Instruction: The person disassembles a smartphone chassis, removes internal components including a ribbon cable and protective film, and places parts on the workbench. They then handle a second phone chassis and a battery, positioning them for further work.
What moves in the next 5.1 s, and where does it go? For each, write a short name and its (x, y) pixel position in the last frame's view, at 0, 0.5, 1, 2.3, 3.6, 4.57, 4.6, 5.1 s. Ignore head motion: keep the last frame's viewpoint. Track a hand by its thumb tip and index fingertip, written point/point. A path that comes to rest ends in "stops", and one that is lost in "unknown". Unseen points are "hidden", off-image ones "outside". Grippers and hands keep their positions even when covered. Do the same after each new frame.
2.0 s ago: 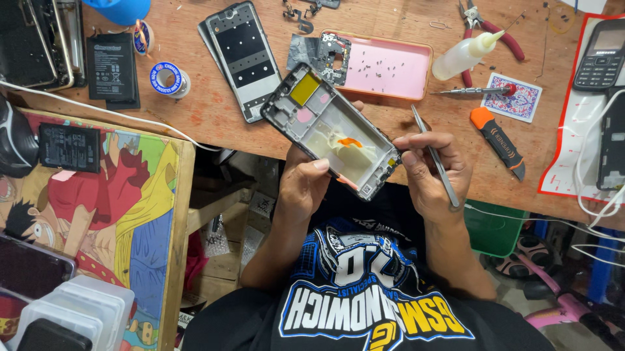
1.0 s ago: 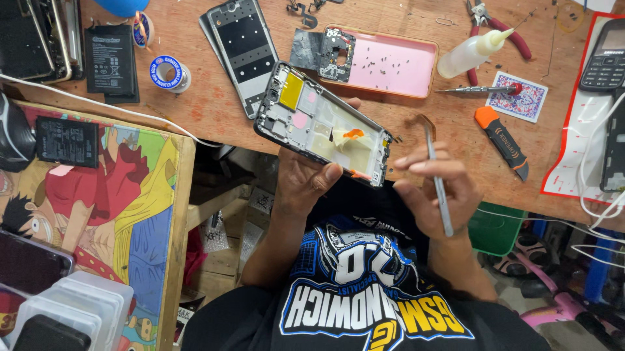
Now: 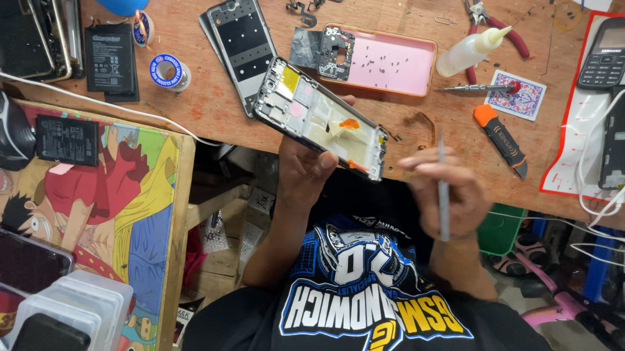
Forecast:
phone chassis with yellow and pink pads: (320, 120) (328, 115) (324, 106) (318, 91) (324, 91) (325, 92) (325, 92) (331, 95)
metal tweezers: (443, 188) (475, 123) (448, 129) stops
silver precision screwdriver with red cap: (481, 88) (481, 88) (481, 88) (378, 170) stops
small orange ribbon cable: (398, 176) (423, 148) stops
left hand: (330, 159)/(328, 100) (342, 148)/(322, 88) (314, 130)/(334, 93) (297, 114)/(338, 86) (307, 117)/(339, 87) (310, 119)/(340, 87) (310, 119)/(340, 87) (317, 130)/(341, 89)
right hand: (413, 174)/(424, 166) (450, 148)/(470, 115) (472, 119)/(483, 99) (374, 175)/(381, 162) (370, 171)/(380, 163) (372, 172)/(381, 163) (371, 171)/(381, 163) (375, 170)/(383, 170)

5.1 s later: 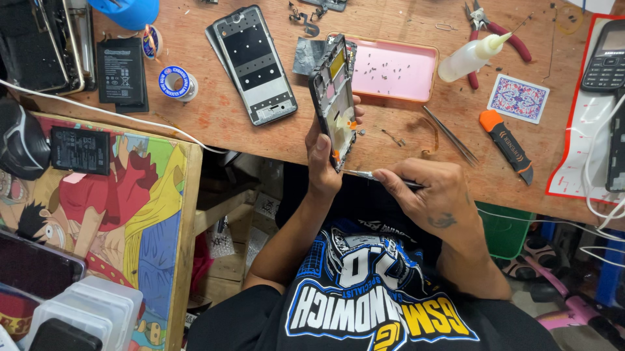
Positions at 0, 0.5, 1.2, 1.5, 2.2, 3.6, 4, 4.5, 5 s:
phone chassis with yellow and pink pads: (334, 101) (332, 102) (333, 102) (333, 102) (328, 100) (287, 108) (287, 108) (298, 111) (303, 120)
silver precision screwdriver with red cap: (384, 178) (383, 177) (383, 178) (383, 178) (384, 176) (412, 168) (401, 178) (401, 156) (409, 158)
left hand: (321, 136)/(344, 95) (322, 138)/(342, 95) (322, 140)/(342, 95) (321, 138)/(341, 95) (318, 135)/(342, 94) (273, 137)/(299, 96) (272, 137)/(300, 95) (277, 134)/(315, 97) (274, 139)/(322, 105)
right hand: (379, 174)/(387, 174) (374, 178)/(384, 174) (380, 187)/(372, 176) (375, 185)/(373, 169) (383, 186)/(376, 173) (409, 170)/(409, 160) (404, 193)/(387, 166) (402, 163)/(405, 147) (402, 165)/(411, 148)

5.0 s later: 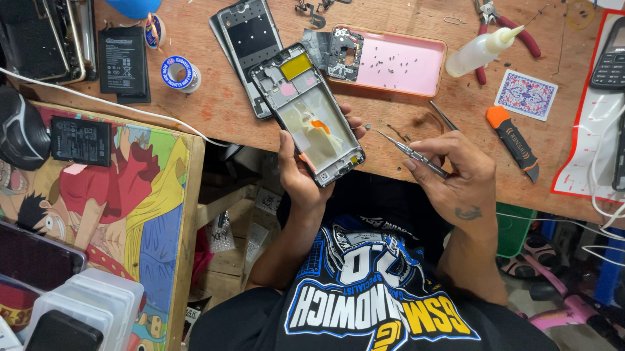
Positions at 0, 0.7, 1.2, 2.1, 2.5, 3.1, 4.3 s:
phone chassis with yellow and pink pads: (307, 114) (343, 129) (357, 133) (379, 140) (377, 139) (378, 138) (366, 129)
silver precision screwdriver with red cap: (413, 154) (425, 133) (415, 158) (419, 153) (422, 159) (413, 168) (413, 177)
translucent film with orange tabs: (316, 132) (316, 132) (316, 132) (415, 151) (403, 155) (398, 165) (388, 159)
left hand: (277, 133)/(326, 99) (313, 147)/(365, 123) (333, 142)/(359, 125) (365, 151)/(383, 117) (356, 148)/(383, 129) (353, 147)/(376, 153) (341, 146)/(386, 129)
right hand: (406, 161)/(415, 143) (425, 143)/(430, 127) (388, 166)/(389, 153) (385, 160)/(395, 148) (385, 162)/(394, 156) (385, 162)/(387, 157) (377, 159)/(382, 157)

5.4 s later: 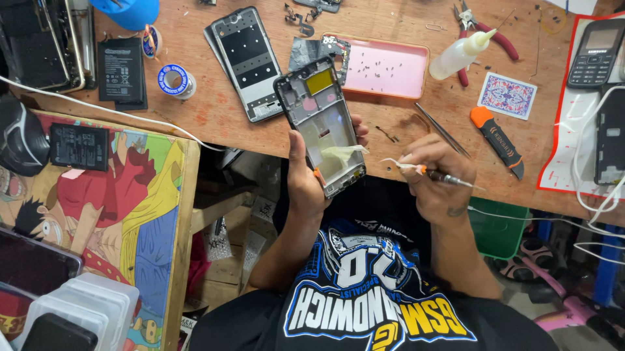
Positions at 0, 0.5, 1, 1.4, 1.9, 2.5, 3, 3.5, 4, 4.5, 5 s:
phone chassis with yellow and pink pads: (320, 127) (344, 128) (354, 129) (361, 121) (359, 123) (316, 116) (378, 147) (477, 199) (495, 188) (485, 179) (400, 162)
silver precision screwdriver with red cap: (445, 177) (415, 172) (413, 190) (405, 182) (403, 195) (429, 204) (450, 211) (538, 258) (563, 274) (564, 274) (465, 212)
translucent film with orange tabs: (341, 159) (362, 155) (375, 177) (374, 169) (382, 174) (383, 215) (421, 193) (500, 224) (536, 252) hidden hidden
left hand: (287, 136)/(344, 117) (314, 138)/(369, 121) (320, 134)/(379, 126) (336, 152)/(378, 126) (347, 173)/(373, 119) (283, 142)/(334, 92) (348, 152)/(405, 139) (460, 192)/(491, 203) (482, 177)/(511, 189) (467, 165)/(500, 176) (363, 153)/(397, 154)
right hand: (403, 164)/(409, 161) (359, 165)/(378, 152) (370, 174)/(369, 169) (366, 178)/(371, 175) (368, 186)/(367, 184) (366, 225)/(372, 214) (407, 202)/(425, 182) (511, 232)/(511, 221) (544, 251)/(547, 247) (547, 245)/(545, 253) (432, 201)/(427, 185)

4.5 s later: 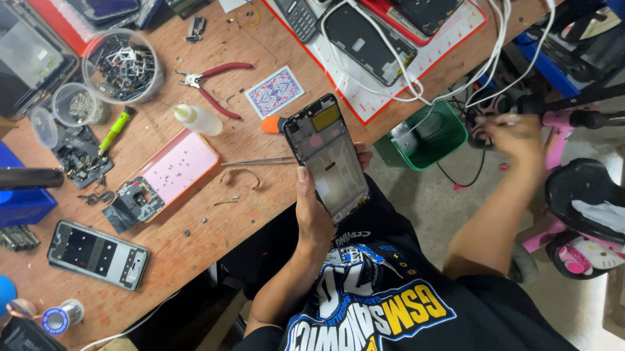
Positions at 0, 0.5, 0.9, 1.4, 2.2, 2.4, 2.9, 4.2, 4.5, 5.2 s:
phone chassis with yellow and pink pads: (327, 158) (279, 193) (253, 223) (227, 229) (242, 213) (264, 212) (293, 141) (299, 131) stops
silver precision screwdriver with red cap: (506, 121) (360, 176) (326, 186) (308, 196) hidden hidden hidden (364, 144) (366, 147) (368, 139)
orange and black pry knife: (272, 125) (272, 125) (272, 125) (272, 125) (298, 122) (279, 98) (278, 79) stops
left hand: (296, 169)/(344, 137) (254, 209)/(281, 183) (260, 238)/(248, 213) (237, 244)/(221, 222) (254, 228)/(238, 203) (272, 225)/(260, 200) (312, 149)/(291, 128) unknown
right hand: (472, 113)/(478, 119) (331, 193)/(322, 180) (303, 210)/(295, 202) (289, 224)/(282, 216) (329, 123)/(329, 98) (307, 106)/(314, 88) (318, 100)/(324, 87) (338, 140)/(338, 136) (340, 142)/(339, 138) (342, 135)/(342, 132)

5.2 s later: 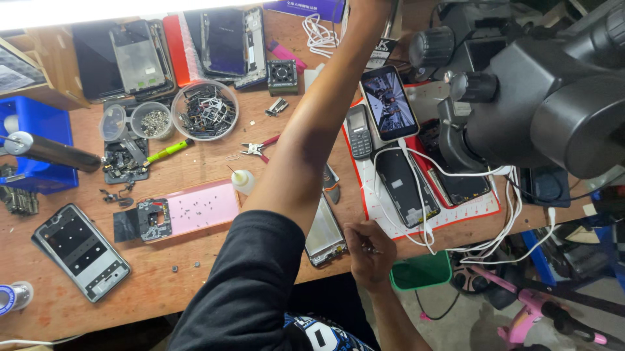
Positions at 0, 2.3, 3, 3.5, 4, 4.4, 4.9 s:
silver precision screwdriver with red cap: (369, 247) (394, 212) (358, 300) (292, 301) (266, 294) (297, 263) hidden
gray phone chassis with dark strips: hidden hidden (306, 232) (255, 261) (236, 264) (241, 258) (233, 258)
right hand: (348, 231)/(349, 229) (401, 171)/(387, 161) (350, 273)/(343, 272) (268, 301)/(257, 279) (242, 293)/(233, 282) (270, 259)/(268, 254) (278, 246)/(280, 254)

